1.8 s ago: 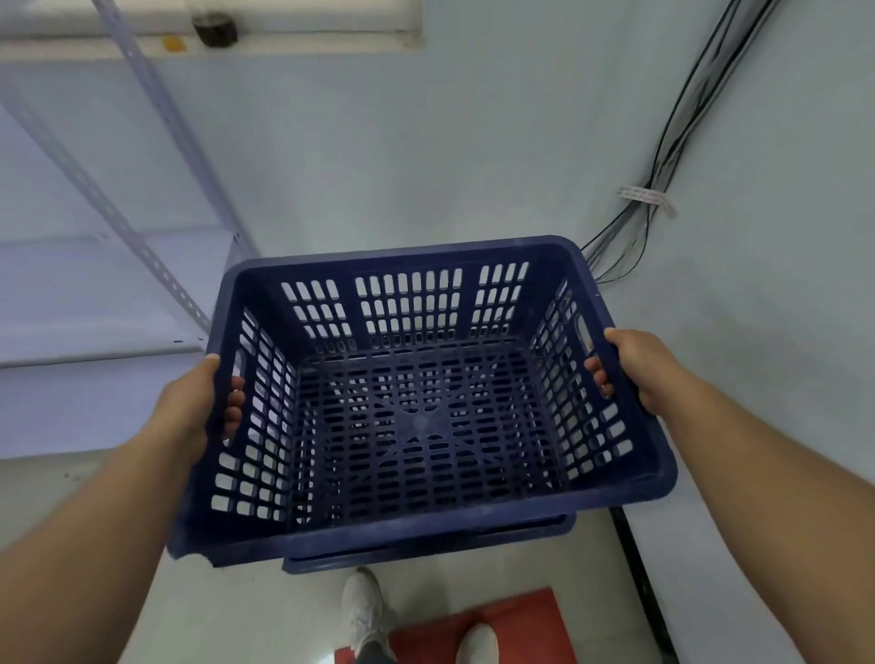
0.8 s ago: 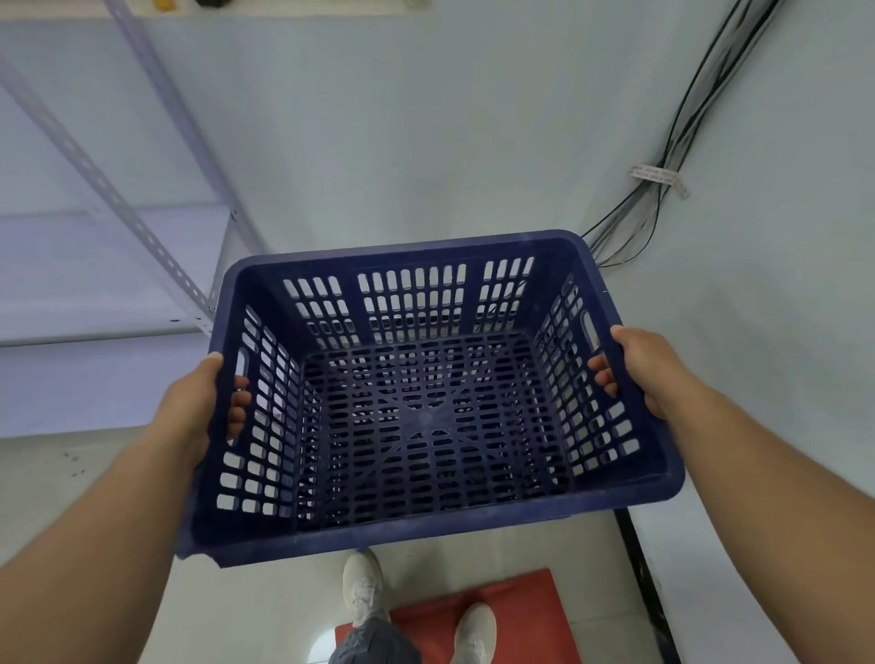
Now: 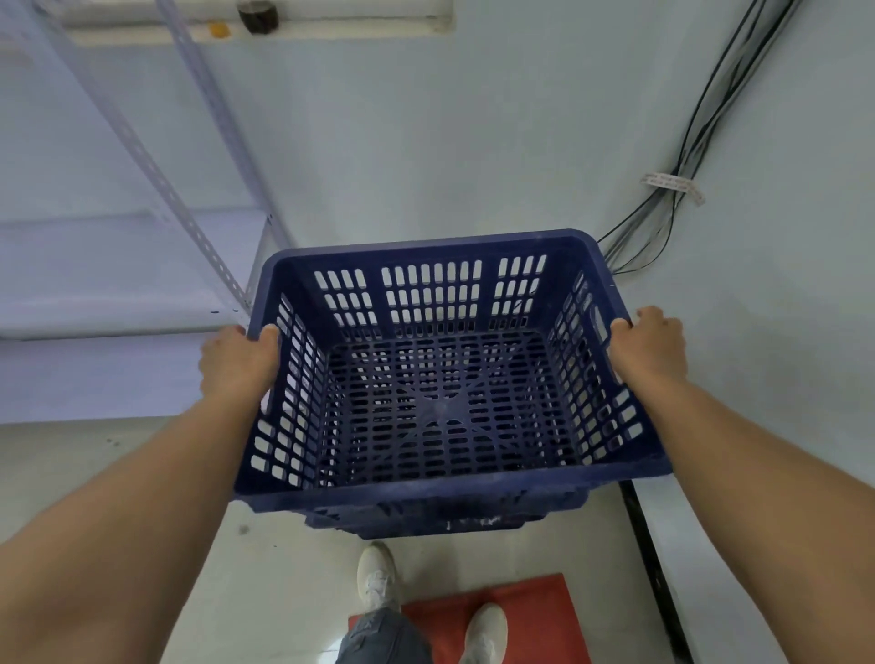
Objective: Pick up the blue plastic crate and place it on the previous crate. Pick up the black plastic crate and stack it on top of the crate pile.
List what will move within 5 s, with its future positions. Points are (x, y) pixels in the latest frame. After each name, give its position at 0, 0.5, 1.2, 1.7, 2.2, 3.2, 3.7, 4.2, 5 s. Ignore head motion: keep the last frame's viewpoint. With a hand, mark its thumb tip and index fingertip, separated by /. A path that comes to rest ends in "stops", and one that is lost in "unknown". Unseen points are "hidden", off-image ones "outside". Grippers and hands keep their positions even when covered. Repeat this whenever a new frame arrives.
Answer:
left hand: (268, 328)/(250, 344) (409, 399)/(412, 389) outside unknown
right hand: (623, 318)/(640, 318) (631, 425)/(637, 411) outside unknown

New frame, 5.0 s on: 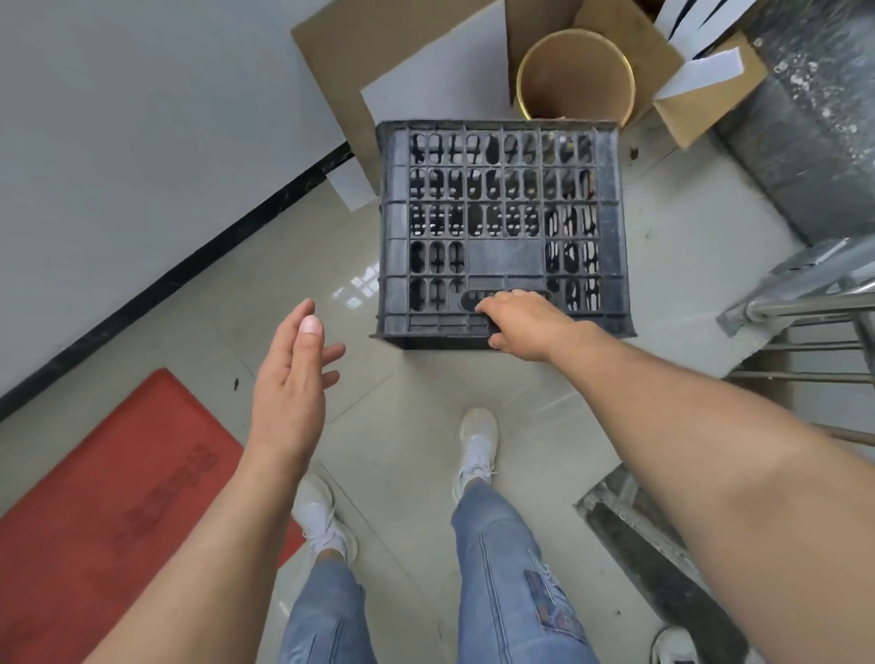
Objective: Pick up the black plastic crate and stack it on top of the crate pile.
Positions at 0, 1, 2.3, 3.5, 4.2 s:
black plastic crate: (502, 235) (393, 330) (241, 468) (145, 544) (146, 538)
left hand: (304, 316)/(308, 289) outside/(0, 483) outside outside outside
right hand: (489, 335)/(480, 307) (235, 460)/(258, 411) outside/(27, 574) (65, 524)/(91, 516) (94, 509)/(100, 522)

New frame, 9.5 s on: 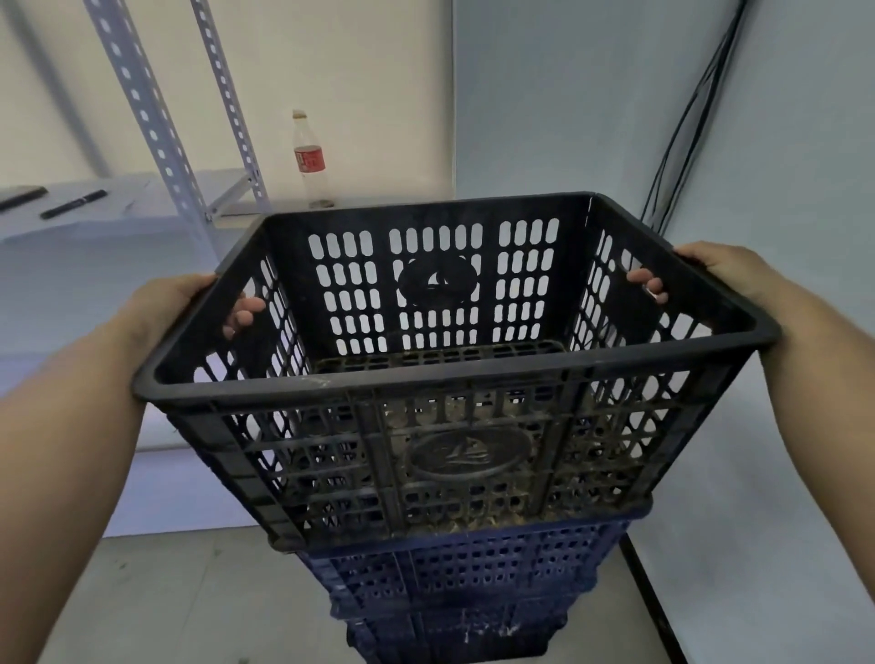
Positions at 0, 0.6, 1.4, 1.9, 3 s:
black plastic crate: (451, 372) (457, 381) (447, 388) (462, 408) (456, 416)
left hand: (218, 280)/(246, 300) (231, 267)/(220, 263) (280, 298)/(260, 285) (344, 376)/(309, 384) (333, 377)/(290, 423)
right hand: (672, 248)/(642, 267) (659, 245)/(655, 260) (643, 269)/(649, 258) (635, 346)/(659, 335) (620, 352)/(642, 387)

